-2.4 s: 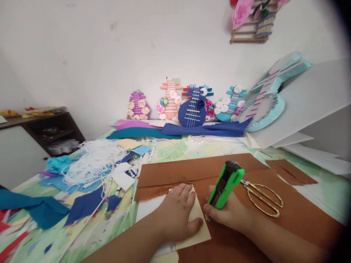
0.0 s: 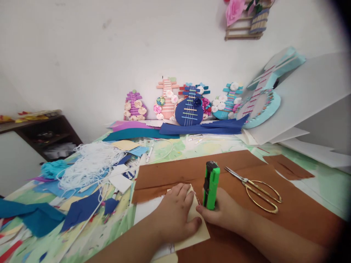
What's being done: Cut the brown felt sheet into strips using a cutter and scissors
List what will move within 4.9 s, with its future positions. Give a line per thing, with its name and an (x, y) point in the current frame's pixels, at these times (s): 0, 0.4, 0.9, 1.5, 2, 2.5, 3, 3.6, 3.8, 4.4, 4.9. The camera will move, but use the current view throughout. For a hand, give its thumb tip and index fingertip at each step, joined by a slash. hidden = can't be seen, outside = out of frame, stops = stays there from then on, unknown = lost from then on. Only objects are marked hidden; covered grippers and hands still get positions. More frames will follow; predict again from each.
green utility cutter: (211, 186) (214, 179) (209, 187) (212, 182) (212, 179) (207, 184) (216, 173) (222, 186) (219, 188) (210, 188) (227, 190)
pale yellow card: (196, 228) (195, 226) (195, 226) (195, 225) (195, 225) (195, 226) (194, 223) (193, 220) stops
right hand: (198, 207)/(208, 209) (199, 200)/(211, 204) (199, 209)/(210, 209) (199, 206)/(209, 207) (199, 205)/(210, 206) (199, 210)/(207, 211) (201, 190)/(208, 195) (207, 204)/(217, 212) (206, 206)/(218, 215) (202, 211)/(212, 216) (207, 208)/(217, 217)

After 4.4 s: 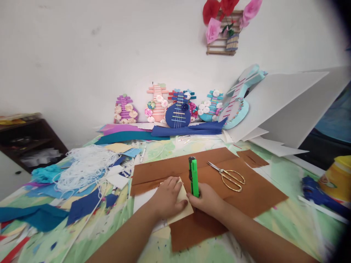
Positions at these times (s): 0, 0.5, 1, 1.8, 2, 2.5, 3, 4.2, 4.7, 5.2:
green utility cutter: (194, 178) (206, 178) (206, 177) (204, 178) (204, 177) (203, 179) (209, 170) (215, 171) (211, 181) (215, 160)
pale yellow card: (182, 203) (182, 203) (182, 204) (182, 204) (182, 203) (182, 203) (179, 204) (132, 262) (125, 232) (125, 232)
left hand: (185, 202)/(183, 183) (185, 202)/(184, 184) (185, 202)/(183, 183) (186, 202)/(184, 183) (185, 202)/(183, 183) (186, 201)/(184, 184) (182, 205)/(183, 187) (146, 228)/(143, 229) (186, 205)/(184, 186) (185, 204)/(185, 186)
right hand: (188, 195)/(196, 198) (192, 192)/(199, 198) (191, 194)/(201, 199) (191, 194)/(200, 199) (191, 194)/(199, 200) (190, 196)/(200, 202) (195, 184)/(201, 191) (201, 177)/(202, 184) (193, 194)/(199, 200) (215, 171)/(224, 176)

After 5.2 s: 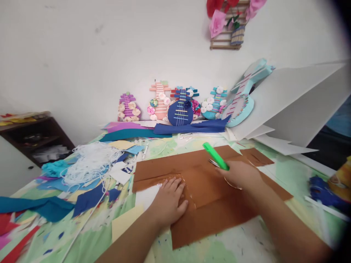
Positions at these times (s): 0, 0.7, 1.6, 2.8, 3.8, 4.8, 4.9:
green utility cutter: (216, 157) (237, 162) stops
gold-handled scissors: (226, 175) (226, 173) (190, 207) (201, 184) (197, 184) (194, 191) (195, 191)
left hand: (185, 201)/(185, 183) (186, 203)/(187, 187) (189, 224)/(190, 182) (194, 222)/(188, 188) (195, 222)/(188, 189) (193, 216)/(188, 188) (193, 216)/(187, 187)
right hand: (217, 168)/(226, 174) (228, 177)/(227, 173) (195, 218)/(184, 217) (203, 152)/(194, 164) (194, 152)/(189, 165) (183, 162)/(186, 172) (184, 161)/(185, 173)

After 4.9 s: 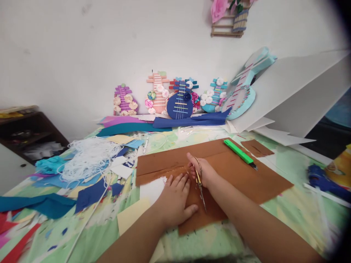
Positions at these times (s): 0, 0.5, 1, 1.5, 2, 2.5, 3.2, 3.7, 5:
gold-handled scissors: (200, 183) (201, 188) (203, 188) (208, 176) (206, 180) (209, 183) (176, 164) (176, 163) (209, 180)
pale yellow card: (133, 218) (133, 218) (133, 218) (132, 216) (91, 182) (128, 190) stops
brown felt strip: hidden hidden (190, 202) (190, 202) (190, 202) (190, 202) (190, 202) (190, 202) (185, 175)
left hand: (199, 206)/(192, 179) (199, 207)/(193, 179) (199, 208)/(192, 181) (207, 239)/(195, 221) (165, 167)/(159, 167) (121, 122)/(123, 127) (208, 224)/(195, 194) (199, 217)/(194, 196) (175, 173)/(178, 179)
right hand: (188, 153)/(189, 165) (188, 157)/(188, 169) (192, 154)/(193, 167) (197, 173)/(208, 169) (199, 177)/(205, 174) (201, 181)/(206, 179) (171, 170)/(175, 154) (171, 168)/(175, 154) (223, 192)/(218, 196)

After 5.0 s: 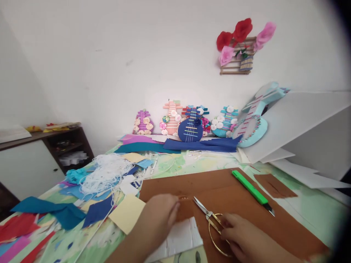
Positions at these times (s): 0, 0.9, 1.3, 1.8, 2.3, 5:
gold-handled scissors: (212, 218) (210, 210) (205, 206) (208, 204) (210, 205) (197, 196)
brown felt strip: (184, 208) (177, 190) (174, 188) (175, 189) hidden (171, 177)
left hand: (175, 204)/(177, 211) (171, 175)/(171, 171) stops
right hand: (227, 237)/(222, 242) (213, 234)/(218, 214) (212, 224)/(212, 208) (213, 213)/(214, 205) (212, 221)/(218, 206) (200, 208)/(202, 196)

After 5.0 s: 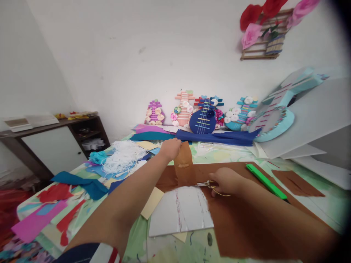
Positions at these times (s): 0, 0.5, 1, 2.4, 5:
gold-handled scissors: (210, 185) (204, 186) (200, 187) (200, 195) hidden
pale yellow card: (153, 202) (153, 202) (153, 202) (153, 202) (237, 248)
brown felt strip: (184, 164) (183, 164) (182, 164) (172, 151) hidden
right hand: (213, 196)/(215, 185) (207, 198)/(209, 185) (200, 197)/(203, 186) (197, 206)/(204, 195) unknown

